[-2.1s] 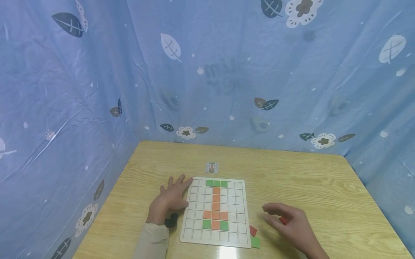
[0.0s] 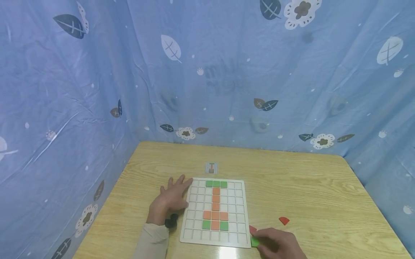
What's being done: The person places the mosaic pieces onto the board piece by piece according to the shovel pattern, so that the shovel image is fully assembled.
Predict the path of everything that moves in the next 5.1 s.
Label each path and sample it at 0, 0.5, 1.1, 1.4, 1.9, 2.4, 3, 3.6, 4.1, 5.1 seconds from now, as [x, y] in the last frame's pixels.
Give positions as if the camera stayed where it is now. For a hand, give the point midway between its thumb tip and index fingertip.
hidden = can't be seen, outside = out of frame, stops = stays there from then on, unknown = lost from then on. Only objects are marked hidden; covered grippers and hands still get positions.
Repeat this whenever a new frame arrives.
green square tile: [255, 242] [247, 229] [227, 228] [220, 231] [216, 234] stops
right hand: [257, 244] [250, 232] [232, 231] [224, 235] [218, 239] [217, 240] [217, 239] [231, 228] [248, 227] [257, 234]

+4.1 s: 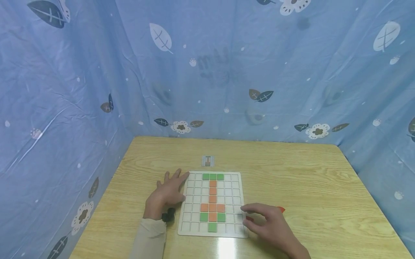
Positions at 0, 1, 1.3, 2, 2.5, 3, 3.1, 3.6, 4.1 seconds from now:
red quarter-circle tile: [250, 219] [249, 221] [249, 221] [248, 216] [229, 217] [213, 221] [211, 223] [204, 226] [203, 227]
right hand: [245, 219] [253, 225] [252, 225] [250, 221] [232, 220] [215, 224] [213, 226] [204, 231] [203, 231]

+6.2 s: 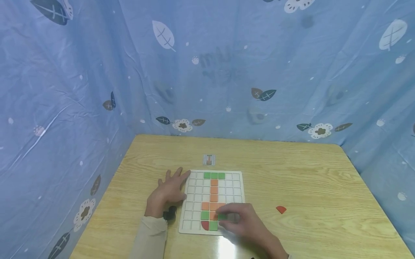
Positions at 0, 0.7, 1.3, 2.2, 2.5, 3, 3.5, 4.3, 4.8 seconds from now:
red quarter-circle tile: [281, 209] [281, 209] [281, 209] [281, 209] [281, 209] [274, 211] [266, 211] [264, 212] [260, 213]
right hand: [221, 221] [205, 231] [225, 220] [279, 211] [281, 211] [273, 212] [265, 210] [265, 212] [261, 215]

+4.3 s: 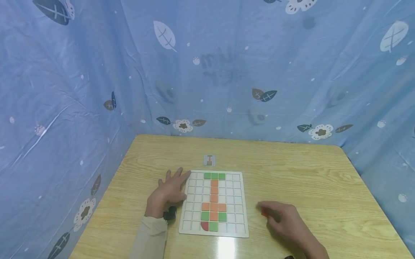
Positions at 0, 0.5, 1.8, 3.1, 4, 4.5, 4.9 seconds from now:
red quarter-circle tile: [265, 213] [260, 214] [234, 216] hidden hidden hidden hidden
right hand: [265, 213] [261, 216] [233, 220] [219, 231] stops

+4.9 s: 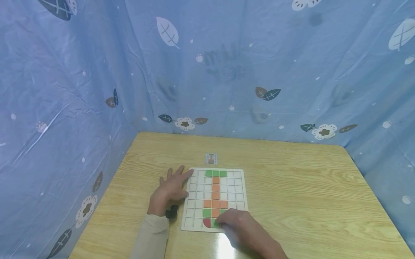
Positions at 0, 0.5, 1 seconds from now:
right hand: [221, 228] [221, 228] [228, 220]

